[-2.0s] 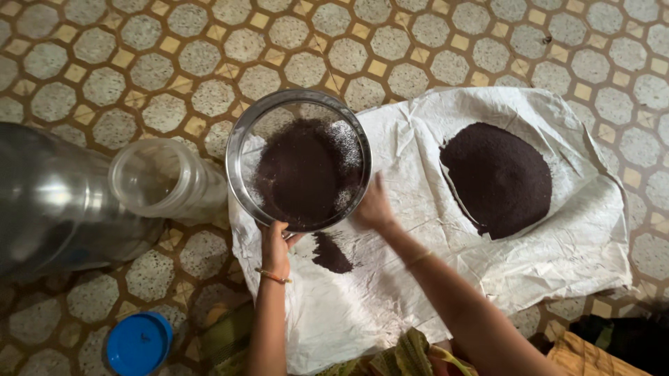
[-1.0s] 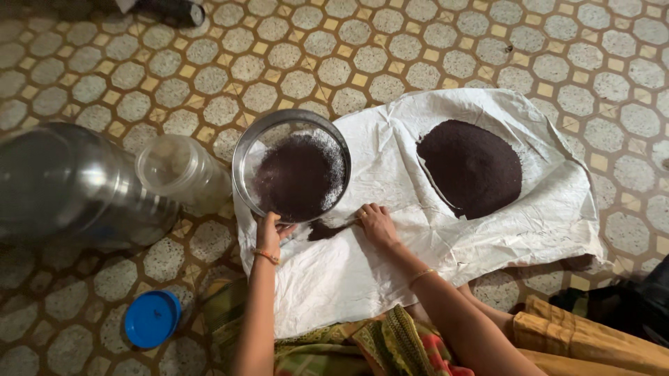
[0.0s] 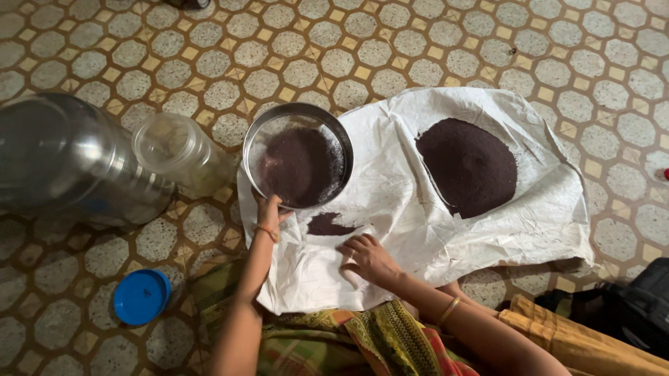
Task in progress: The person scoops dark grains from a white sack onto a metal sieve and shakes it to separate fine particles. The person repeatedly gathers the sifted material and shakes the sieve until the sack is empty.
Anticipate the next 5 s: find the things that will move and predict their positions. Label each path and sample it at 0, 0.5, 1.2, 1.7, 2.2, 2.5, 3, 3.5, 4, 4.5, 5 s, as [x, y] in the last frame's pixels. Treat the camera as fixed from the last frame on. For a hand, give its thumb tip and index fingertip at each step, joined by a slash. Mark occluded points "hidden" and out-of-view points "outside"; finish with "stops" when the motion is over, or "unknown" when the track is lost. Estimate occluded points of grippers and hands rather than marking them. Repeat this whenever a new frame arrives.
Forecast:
round metal sieve: [298, 156] [296, 135] [292, 135] [297, 130] [361, 141] [377, 159] [385, 166] [383, 166] [391, 156] [407, 141] [412, 138]
left hand: [279, 198]/[268, 185] [268, 173]/[261, 166] [265, 176]/[259, 164] [271, 173]/[261, 162] [317, 173]/[308, 156] [256, 212]/[234, 213] [252, 201]/[238, 199] [281, 198]/[271, 188] [293, 187]/[283, 162] [354, 205]/[347, 181] [312, 143]/[308, 135]
right hand: [341, 269]/[337, 249] [352, 258]/[345, 259] [351, 246]/[347, 245] [346, 228]/[342, 228] [388, 183]/[385, 179] [408, 194]/[405, 187] [414, 200]/[414, 194] [411, 200]/[413, 193] [422, 190]/[421, 185] [435, 181]/[435, 178] [439, 180]/[440, 175]

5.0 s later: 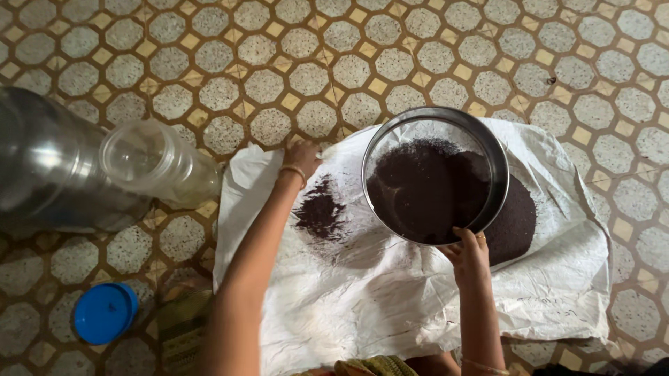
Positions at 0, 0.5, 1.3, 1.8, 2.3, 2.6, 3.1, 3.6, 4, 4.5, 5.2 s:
round metal sieve: [435, 176] [445, 168] [416, 182] [416, 183] [413, 190] [416, 189] [372, 215] stops
white woven sack: [413, 245] [402, 249] [423, 245] [423, 245] [423, 245] [423, 245] [423, 245] [427, 239] [423, 234] [422, 235] [408, 236]
left hand: [321, 162]/[318, 152] [312, 177]/[315, 171] [367, 226]/[354, 207] [387, 236]/[379, 214] [329, 229]/[312, 207] [383, 244]/[371, 220] [295, 222]/[274, 203] [249, 204]/[217, 191] [255, 222]/[230, 219] [297, 219]/[287, 226] [241, 224]/[234, 223]
right hand: [459, 229]/[461, 222] [465, 227]/[468, 220] [444, 230]/[442, 224] [444, 231]/[442, 225] [440, 233]/[437, 227] [444, 234]/[439, 228] [408, 245]/[406, 240] [383, 259]/[372, 258] [297, 226]/[301, 210] [314, 211]/[304, 203] [335, 188]/[329, 184]

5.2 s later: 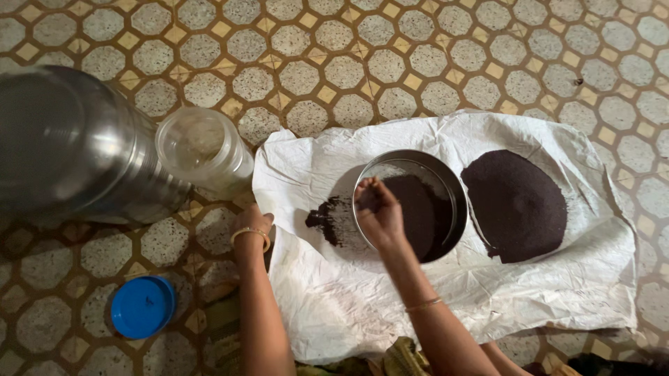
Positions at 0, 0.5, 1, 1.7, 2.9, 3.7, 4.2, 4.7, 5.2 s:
round metal sieve: [410, 206] [409, 208] [420, 194] [426, 191] [426, 191] [422, 192] [402, 180] [314, 167] [313, 163]
left hand: [271, 217]/[261, 216] [280, 211]/[258, 214] [282, 218]/[272, 215] [285, 216]/[274, 212] [280, 212]/[270, 215] [270, 211]/[255, 210] [363, 220]/[358, 218] [289, 220]/[295, 218] [293, 223]/[301, 224]
right hand: [378, 183]/[373, 179] [359, 246]/[363, 226] [384, 233]/[379, 220] [318, 248]/[319, 210] [351, 206]/[348, 206] [388, 241]/[396, 214] [400, 250]/[394, 245] [417, 242]/[434, 209] [339, 251]/[349, 204]

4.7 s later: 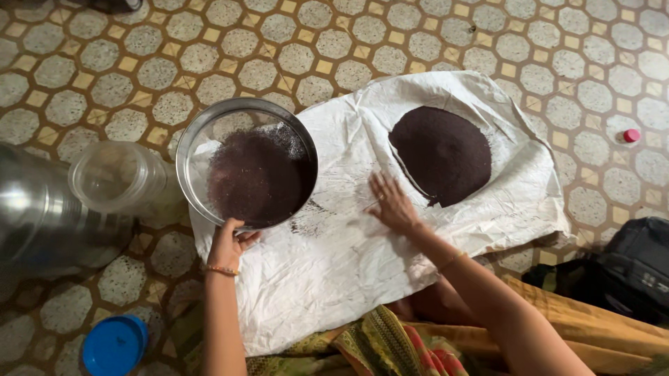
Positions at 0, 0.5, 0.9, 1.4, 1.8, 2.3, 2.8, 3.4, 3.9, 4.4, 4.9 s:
round metal sieve: [247, 164] [243, 160] [244, 154] [245, 149] [241, 159] [242, 155] [271, 159] [329, 179] stops
left hand: [240, 221]/[246, 218] [243, 222]/[251, 221] [244, 218]/[249, 216] [248, 218]/[252, 216] [246, 220]/[249, 216] [249, 219]/[255, 218] [271, 215]/[273, 216] [298, 210]/[299, 210] [252, 273]/[231, 258] [256, 262]/[237, 265] [225, 246]/[220, 259]
right hand: [364, 210]/[370, 176] [293, 237]/[290, 191] [288, 210]/[295, 174] [323, 208]/[339, 178] [257, 260]/[263, 225] [265, 256]/[268, 217] [298, 248]/[307, 211] [289, 266]/[292, 251] [269, 257]/[270, 226] [247, 227]/[248, 198] [214, 247]/[213, 212]

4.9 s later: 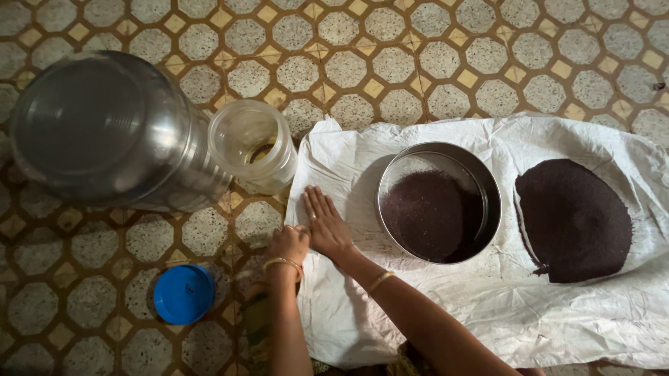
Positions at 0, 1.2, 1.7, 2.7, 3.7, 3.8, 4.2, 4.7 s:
round metal sieve: [439, 203] [439, 203] [439, 203] [439, 203] [427, 226] [418, 233] [393, 231] [387, 237]
left hand: [304, 226]/[294, 235] [295, 232]/[284, 227] [327, 223]/[325, 215] [295, 222]/[287, 216] [373, 228]/[343, 196] [367, 219]/[344, 195] [334, 217]/[336, 210] [312, 212]/[330, 202]
right hand: [297, 226]/[306, 191] [318, 221]/[328, 193] [365, 209]/[352, 198] [426, 192]/[439, 170] [470, 241]/[482, 223] [470, 246]/[478, 226] [474, 247]/[460, 226] [463, 249]/[451, 227]

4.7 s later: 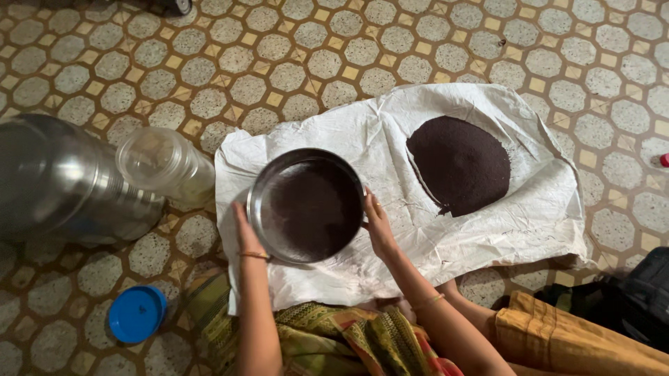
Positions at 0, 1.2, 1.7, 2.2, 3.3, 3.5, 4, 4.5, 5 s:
round metal sieve: [306, 207] [325, 179] [326, 190] [323, 204] [332, 191] [339, 187] [328, 212] [333, 196] [342, 180]
left hand: [239, 203]/[261, 197] [276, 196]/[267, 185] [229, 202]/[254, 184] [234, 204]/[261, 186] [239, 204]/[265, 189] [233, 206]/[260, 190] [236, 207]/[265, 192] [240, 204]/[271, 189] [239, 206]/[266, 191]
right hand: [371, 199]/[366, 190] [374, 191]/[378, 182] [381, 180]/[381, 177] [377, 189]/[373, 185] [387, 189]/[386, 184] [393, 184]/[387, 184] [385, 196]/[380, 193] [390, 184]/[384, 189] [395, 181]/[395, 177]

